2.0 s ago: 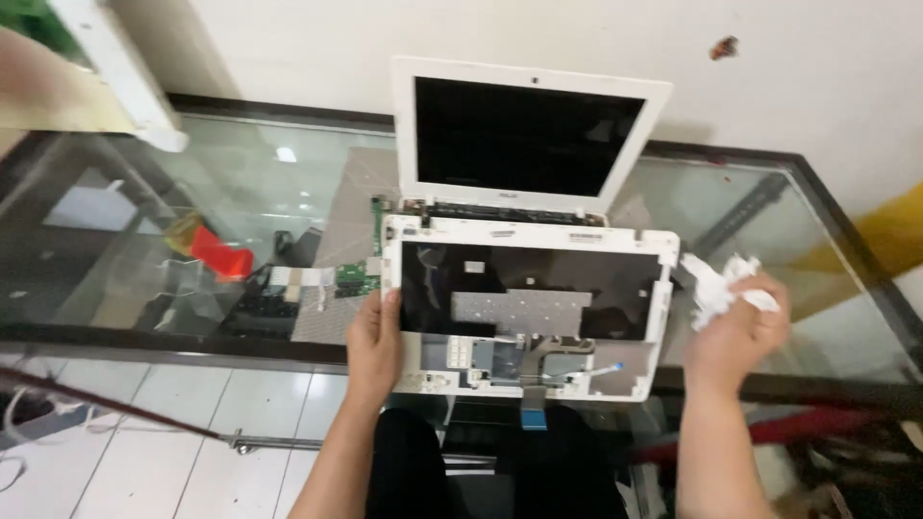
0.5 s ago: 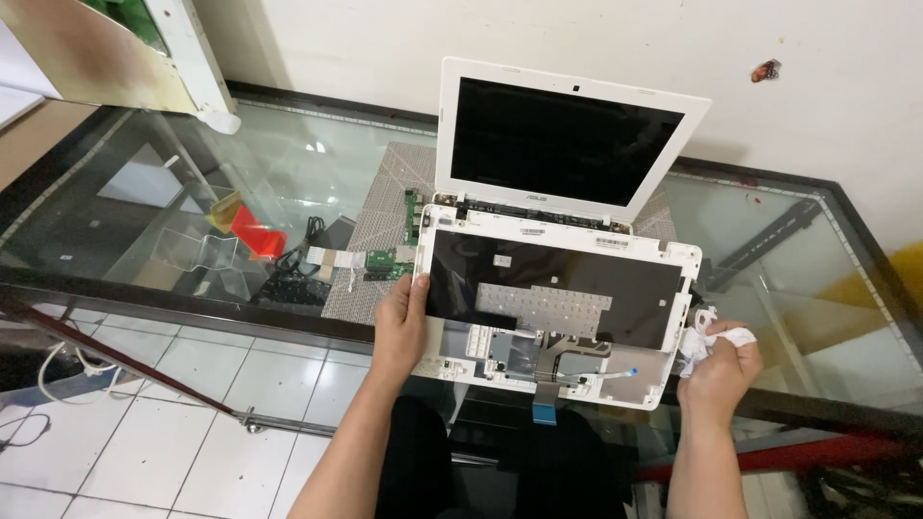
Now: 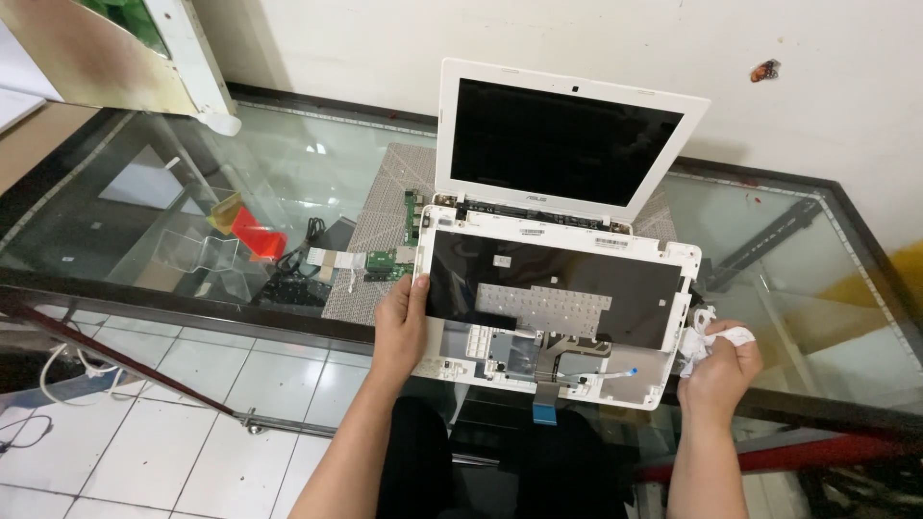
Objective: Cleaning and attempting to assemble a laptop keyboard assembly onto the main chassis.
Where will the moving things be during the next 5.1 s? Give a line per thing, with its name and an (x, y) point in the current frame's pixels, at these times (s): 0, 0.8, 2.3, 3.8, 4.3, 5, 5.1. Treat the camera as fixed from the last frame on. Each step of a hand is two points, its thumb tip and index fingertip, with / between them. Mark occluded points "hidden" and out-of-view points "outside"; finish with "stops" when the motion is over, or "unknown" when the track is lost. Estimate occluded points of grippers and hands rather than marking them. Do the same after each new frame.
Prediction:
white laptop keyboard assembly: (548, 307) (549, 307) (534, 306) (530, 302) (530, 299) (549, 295) (550, 297)
crumpled white tissue: (710, 337) (708, 338) (703, 295) (634, 355) (607, 393) (693, 340) (692, 342)
left hand: (423, 279)/(416, 311) (422, 279)/(421, 309) (407, 281)/(419, 306) (405, 281)/(415, 306) (404, 278)/(416, 301) (420, 275)/(415, 307) (420, 276)/(415, 307)
right hand: (713, 348)/(709, 340) (713, 347)/(709, 341) (701, 291)/(708, 282) (658, 366)/(646, 344) (622, 399)/(610, 383) (671, 324)/(661, 333) (670, 324)/(662, 339)

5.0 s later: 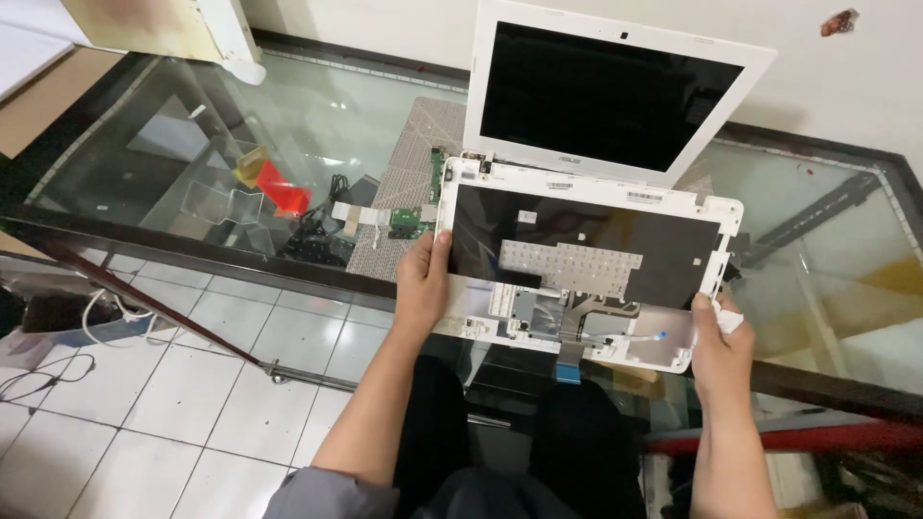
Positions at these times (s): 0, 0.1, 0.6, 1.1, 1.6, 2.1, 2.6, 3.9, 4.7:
crumpled white tissue: (727, 317) (726, 318) (724, 318) (725, 320) (726, 319) (725, 318) (726, 318) (727, 319) (757, 319)
left hand: (446, 236)/(439, 268) (446, 236)/(440, 268) (475, 247)/(469, 244) (463, 244)/(447, 267) (449, 239)/(440, 269) (479, 253)/(466, 238) (478, 254)/(461, 240) (480, 255)/(471, 245) (446, 248)/(451, 275)
right hand: (704, 300)/(693, 308) (704, 299)/(694, 314) (710, 299)/(697, 323) (710, 300)/(698, 327) (711, 299)/(694, 307) (711, 298)/(692, 302) (710, 299)/(693, 315) (712, 300)/(695, 314) (789, 316)/(806, 286)

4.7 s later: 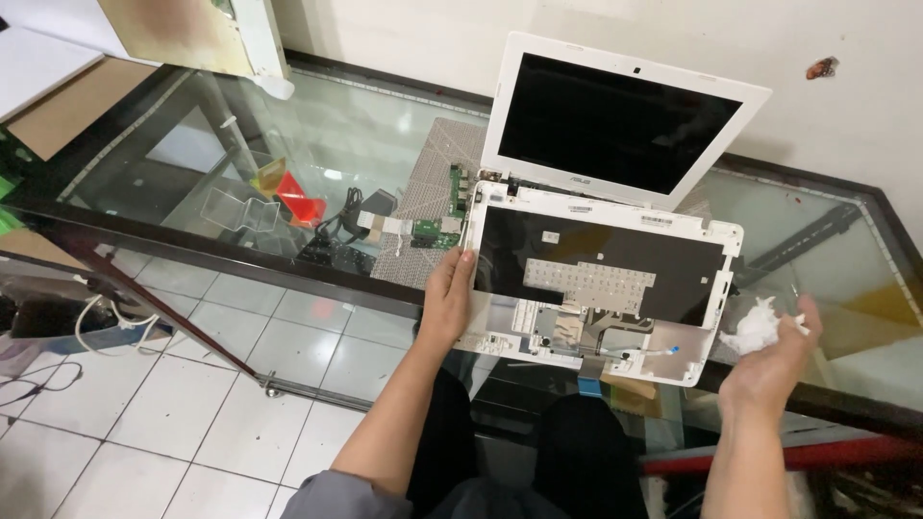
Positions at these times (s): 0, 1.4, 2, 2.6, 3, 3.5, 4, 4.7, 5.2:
crumpled white tissue: (756, 327) (486, 286) (484, 255) (502, 207) (544, 212) (550, 207) (625, 229) (635, 221) (739, 265)
right hand: (785, 324)/(799, 298) (504, 309)/(482, 301) (492, 279)/(478, 269) (516, 225)/(505, 214) (554, 229)/(539, 216) (562, 226)/(547, 213) (638, 244)/(622, 227) (650, 243)/(633, 230) (751, 274)/(735, 277)

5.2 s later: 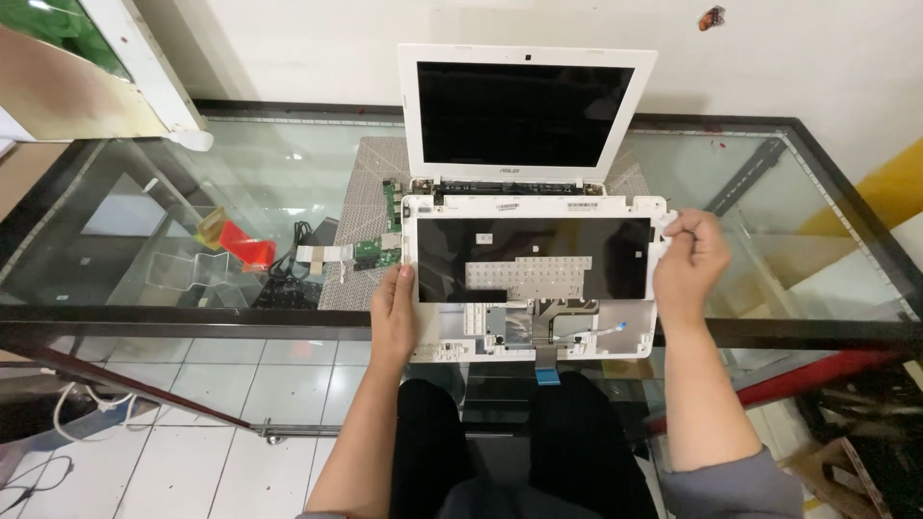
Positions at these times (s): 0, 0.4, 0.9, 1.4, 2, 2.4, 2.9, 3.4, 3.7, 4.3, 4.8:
crumpled white tissue: (665, 225) (663, 273) (673, 282) (671, 283) (672, 280) (671, 282) (671, 282) (673, 280) (676, 280) stops
left hand: (403, 265)/(427, 277) (398, 258)/(424, 275) (417, 260)/(427, 269) (437, 277)/(419, 268) (455, 281)/(427, 268) (454, 281)/(428, 268) (456, 281)/(429, 268) (437, 274)/(408, 247) (427, 338)/(413, 326) (408, 431)/(393, 405) (408, 257)/(389, 239)
right hand: (678, 231)/(663, 237) (627, 250)/(631, 247) (635, 263)/(638, 267) (637, 264)/(640, 271) (634, 263)/(640, 273) (634, 262)/(638, 270) (633, 261)/(638, 270) (636, 263)/(641, 270) (638, 260)/(644, 269) (638, 258)/(644, 264) (642, 259)/(645, 260)

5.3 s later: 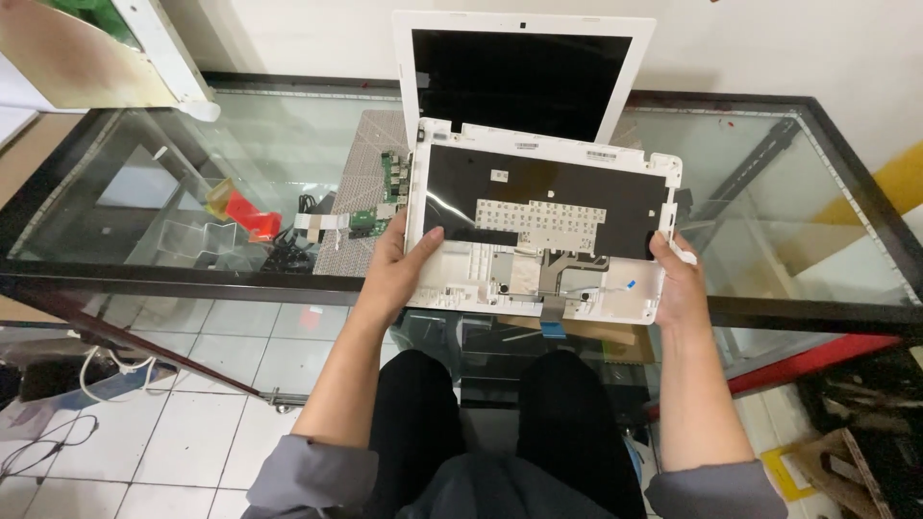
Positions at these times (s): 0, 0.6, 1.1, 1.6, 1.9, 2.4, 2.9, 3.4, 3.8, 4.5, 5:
white laptop keyboard assembly: (541, 226) (528, 224) (524, 230) stops
crumpled white tissue: (685, 254) (674, 253) (668, 256) (665, 259) (670, 258) (593, 316) (574, 306) (563, 309) (551, 342) (514, 343) (630, 278)
left hand: (436, 228)/(430, 205) (428, 231)/(422, 217) (436, 237)/(426, 230) (411, 222)/(427, 235) (406, 219)/(425, 236) (407, 224)/(427, 241) (408, 217)/(430, 235) (408, 216)/(429, 233) (408, 224)/(429, 236) (410, 222)/(430, 236) (411, 224)/(432, 228)
right hand: (652, 228)/(648, 226) (636, 233)/(637, 236) (625, 236)/(635, 245) (622, 238)/(630, 242) (637, 241)/(642, 243) (592, 308)/(580, 287) (542, 289)/(537, 288) (541, 296)/(541, 287) (528, 343)/(529, 301) (491, 321)/(492, 303) (613, 264)/(627, 240)

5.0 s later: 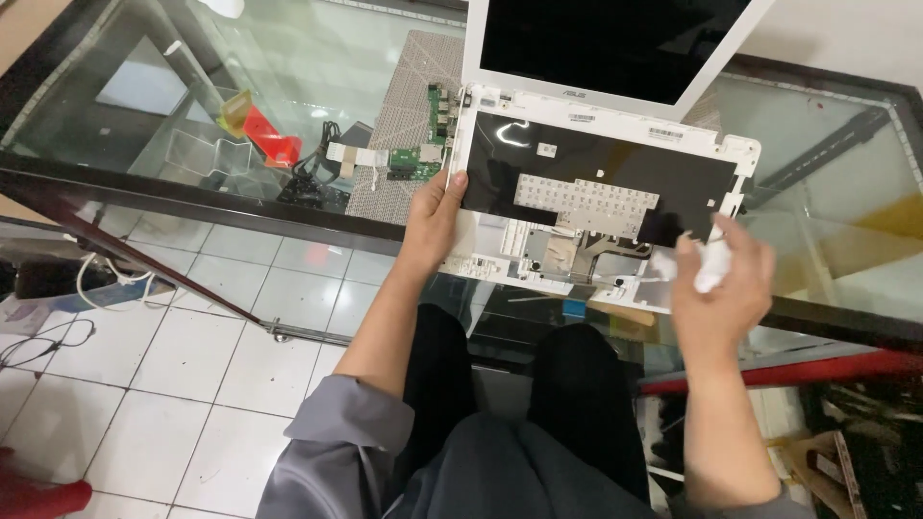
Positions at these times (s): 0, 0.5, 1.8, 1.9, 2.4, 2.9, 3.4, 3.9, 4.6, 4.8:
white laptop keyboard assembly: (594, 200) (590, 201) (641, 236) (629, 231) (586, 254) (568, 237) (515, 196) (560, 252) (593, 244) (613, 249)
crumpled white tissue: (699, 264) (713, 274) hidden hidden (791, 299) (723, 348) (611, 388) (684, 382) (624, 448) (625, 450)
left hand: (463, 170)/(482, 177) (459, 174)/(475, 188) (477, 198)/(476, 176) (476, 207)/(475, 188) (445, 226)/(455, 210) (455, 219)/(429, 160) (487, 256)/(475, 219) (508, 233)/(517, 208) (542, 213)/(528, 195) (561, 217)/(540, 196)
right hand: (682, 245)/(705, 221) (683, 257)/(698, 234) (798, 244)/(785, 212) (780, 249)/(777, 211) (759, 275)/(753, 241) (690, 318)/(670, 280) (616, 358)/(611, 304) (673, 348)/(637, 318) (640, 426)/(595, 383) (637, 394)/(589, 390)

